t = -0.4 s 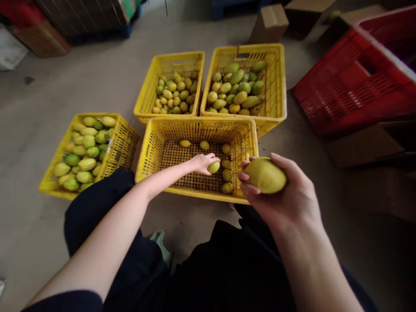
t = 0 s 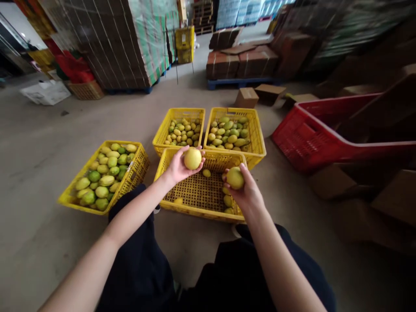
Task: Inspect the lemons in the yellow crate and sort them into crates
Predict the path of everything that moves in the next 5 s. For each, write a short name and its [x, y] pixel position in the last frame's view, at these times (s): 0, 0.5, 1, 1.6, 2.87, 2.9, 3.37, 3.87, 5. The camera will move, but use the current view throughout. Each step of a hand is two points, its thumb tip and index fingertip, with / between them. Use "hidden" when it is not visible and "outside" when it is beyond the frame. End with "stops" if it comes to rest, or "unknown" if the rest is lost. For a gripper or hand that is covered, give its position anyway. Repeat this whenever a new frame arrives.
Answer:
yellow lemon: [192, 159] [200, 178] [191, 177] [188, 174] [194, 172] [194, 172] [192, 171] [195, 168] [192, 165]
greenish-yellow lemon: [235, 179] [212, 181] [204, 179] [200, 176] [218, 177] [218, 177] [214, 172] [212, 171] [225, 162]
left hand: [192, 150]/[201, 149] [191, 163]/[203, 169] [181, 162]/[196, 167] [176, 158]/[189, 164] [187, 163]/[195, 163] [187, 163]/[195, 163] [185, 163]/[190, 162] [187, 160]/[193, 160] [184, 152]/[196, 154]
right hand: [238, 165]/[234, 169] [220, 170]/[211, 171] [213, 172]/[201, 170] [203, 173]/[197, 166] [220, 169]/[215, 165] [220, 169]/[215, 165] [218, 165]/[212, 164] [217, 162]/[211, 163] [225, 158]/[228, 148]

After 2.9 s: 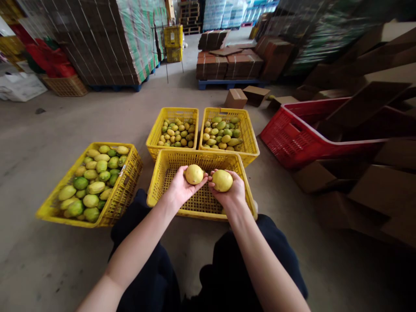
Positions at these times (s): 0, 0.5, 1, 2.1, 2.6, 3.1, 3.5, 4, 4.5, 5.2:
yellow lemon: [194, 174] [191, 173] [195, 170] [194, 168] [201, 169] [197, 165] [184, 161] [196, 168] [196, 169] [206, 169]
greenish-yellow lemon: [222, 180] [217, 175] [216, 174] [234, 165] [196, 184] [190, 183] [217, 171] [217, 173] [212, 178] [222, 172]
left hand: [189, 166]/[198, 166] [187, 166]/[193, 165] [189, 163]/[196, 162] [189, 155]/[201, 157] [194, 169]/[197, 169] [186, 159]/[205, 162] [172, 152]/[184, 151] [186, 161]/[198, 155] [188, 156]/[200, 175] [214, 179]/[205, 159]
right hand: [223, 171]/[219, 167] [222, 167]/[216, 166] [221, 165]/[214, 165] [234, 162]/[235, 151] [205, 168]/[202, 159] [185, 192]/[191, 168] [207, 180]/[222, 162] [207, 180]/[224, 166] [215, 163]/[206, 172] [233, 162]/[227, 160]

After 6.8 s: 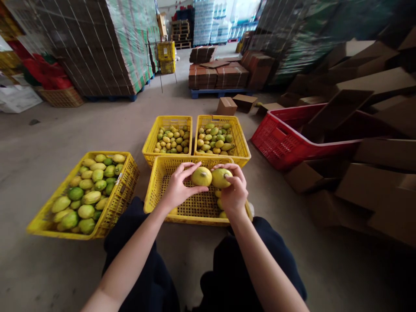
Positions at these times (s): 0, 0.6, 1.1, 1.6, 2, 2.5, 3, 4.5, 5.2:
yellow lemon: [202, 178] [185, 177] [174, 176] [171, 177] [175, 178] [177, 177] [176, 180] [182, 180] [176, 178]
greenish-yellow lemon: [222, 179] [207, 182] [203, 180] [204, 184] [209, 189] [210, 189] [211, 189] [209, 191] [212, 184]
left hand: [208, 188]/[203, 164] [190, 171]/[188, 168] [170, 166]/[176, 166] [167, 167]/[169, 167] [170, 165]/[171, 168] [170, 167]/[176, 170] [170, 170]/[173, 172] [177, 175]/[184, 171] [169, 169]/[175, 168]
right hand: [227, 177]/[224, 169] [215, 172]/[208, 171] [206, 168]/[201, 171] [205, 174]/[202, 175] [213, 179]/[210, 181] [215, 183]/[210, 181] [216, 180]/[213, 182] [215, 186]/[212, 183] [217, 178]/[210, 175]

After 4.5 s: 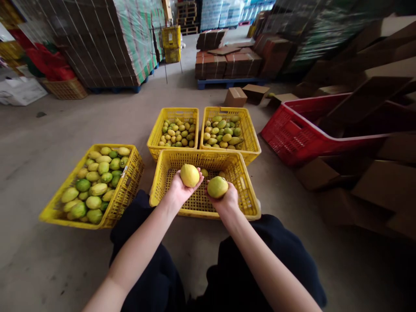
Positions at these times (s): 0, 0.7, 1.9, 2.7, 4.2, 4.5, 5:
yellow lemon: [189, 175] [183, 173] [185, 172] [192, 171] [192, 164] stops
greenish-yellow lemon: [217, 186] [220, 180] [215, 183] [213, 178] [224, 169] [222, 170] [220, 170]
left hand: [184, 169]/[191, 166] [176, 164]/[182, 163] [181, 167]/[189, 165] [185, 166]/[196, 166] [206, 168]/[193, 153] stops
right hand: [223, 181]/[220, 179] [226, 173]/[219, 170] [218, 174]/[211, 174] [217, 172]/[206, 172] [213, 173]/[224, 159] [211, 174]/[222, 160] [210, 174]/[220, 161]

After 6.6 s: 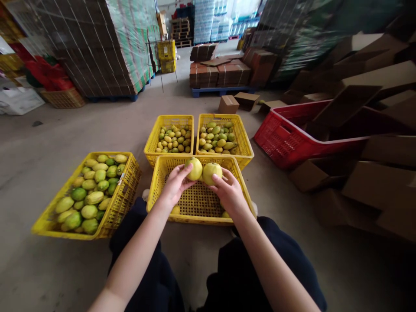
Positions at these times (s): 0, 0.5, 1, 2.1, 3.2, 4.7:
left hand: [192, 165]/[193, 166] [196, 164]/[198, 163] [194, 164]/[195, 164] [202, 168]/[194, 165] [198, 167]/[196, 162] [180, 160]/[189, 162]
right hand: [213, 174]/[215, 169] [221, 174]/[221, 174] [220, 174]/[219, 170] [208, 184]/[209, 170] [212, 176]/[210, 170] [212, 173]/[206, 174]

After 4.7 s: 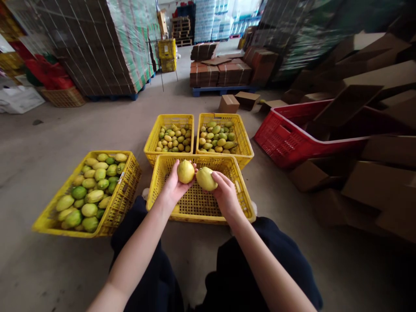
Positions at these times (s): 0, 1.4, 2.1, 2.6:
yellow lemon: [186, 172] [199, 187] [191, 180] [186, 177]
greenish-yellow lemon: [207, 179] [213, 190] [208, 186] [203, 181]
left hand: [180, 159]/[189, 162] [197, 172]/[206, 181] [186, 166]/[195, 170] [181, 171]/[185, 168]
right hand: [212, 173]/[206, 173] [215, 175]/[211, 181] [214, 171]/[206, 179] [203, 172]/[200, 180]

